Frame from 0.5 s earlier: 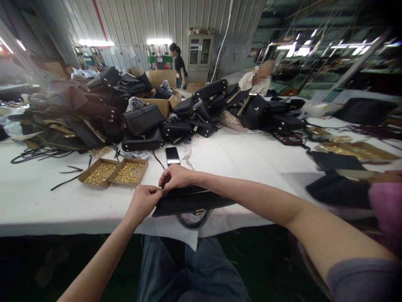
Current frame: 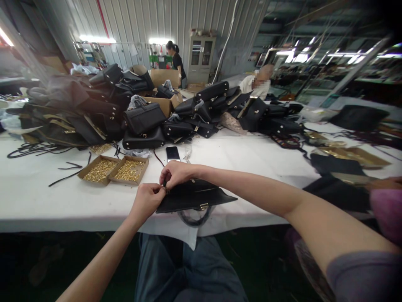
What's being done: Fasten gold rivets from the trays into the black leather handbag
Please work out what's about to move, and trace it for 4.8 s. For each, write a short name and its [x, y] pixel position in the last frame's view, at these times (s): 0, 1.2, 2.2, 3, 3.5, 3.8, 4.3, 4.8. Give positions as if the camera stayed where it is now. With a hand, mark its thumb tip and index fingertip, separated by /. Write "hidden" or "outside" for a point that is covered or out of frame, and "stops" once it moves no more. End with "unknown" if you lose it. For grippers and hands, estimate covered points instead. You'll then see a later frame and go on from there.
left hand: [166, 188]/[161, 199] [167, 188]/[156, 199] [168, 189]/[160, 200] [167, 189]/[163, 197] [167, 189]/[163, 201] [170, 189]/[167, 196] stops

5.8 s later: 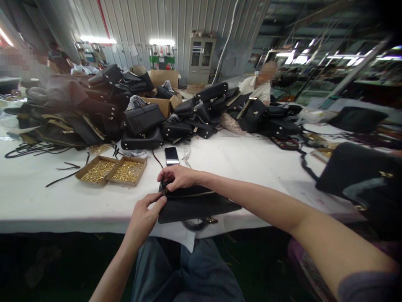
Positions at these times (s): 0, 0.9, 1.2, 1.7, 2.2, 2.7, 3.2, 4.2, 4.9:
left hand: [166, 197]/[166, 193] [166, 193]/[168, 200] [166, 194]/[168, 201] [161, 196]/[166, 201] [164, 193]/[160, 207] [164, 192]/[160, 200] [165, 190]/[162, 198] [164, 194]/[167, 195] [165, 191]/[163, 199]
right hand: [169, 190]/[159, 182] [168, 188]/[168, 192] [169, 194]/[164, 190] [165, 193]/[161, 191] [166, 192]/[164, 190] stops

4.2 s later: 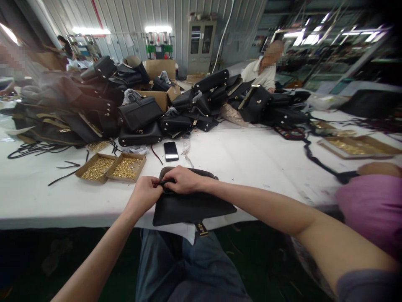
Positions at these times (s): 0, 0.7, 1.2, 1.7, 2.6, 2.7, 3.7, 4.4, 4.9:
left hand: [161, 190]/[165, 191] [163, 188]/[161, 195] [162, 188]/[157, 195] [163, 185]/[161, 193] [162, 182]/[163, 186] stops

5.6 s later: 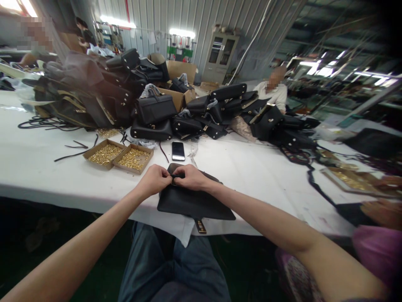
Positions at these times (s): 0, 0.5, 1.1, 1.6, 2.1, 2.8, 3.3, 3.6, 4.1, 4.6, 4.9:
black leather handbag with gold clasp: [195, 198] [195, 200] [195, 201] [192, 202] [194, 202] [194, 206] stops
left hand: [171, 179]/[169, 185] [170, 180]/[170, 184] [169, 182]/[169, 187] [169, 180]/[171, 184] [168, 182]/[169, 186] [168, 184]/[168, 191] [167, 187]/[168, 192] [168, 187]/[169, 191] [168, 185]/[171, 189] [168, 186]/[169, 190] [167, 188]/[168, 192]

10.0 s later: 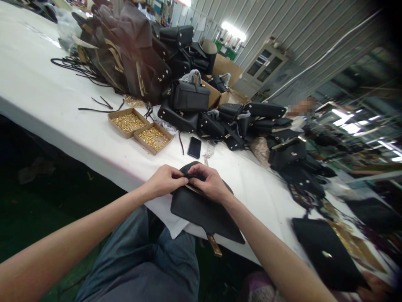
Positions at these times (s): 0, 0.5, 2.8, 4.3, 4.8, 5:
black leather handbag with gold clasp: [207, 208] [207, 201] [219, 207] [211, 207] [209, 207] [209, 204]
left hand: [187, 179]/[181, 187] [184, 174]/[178, 182] [197, 187]/[197, 189] [194, 177]/[192, 176] stops
right hand: [191, 179]/[189, 174] [191, 180]/[185, 172] [202, 181]/[195, 165] [199, 180]/[197, 165] [202, 183]/[198, 173] [204, 177]/[196, 178]

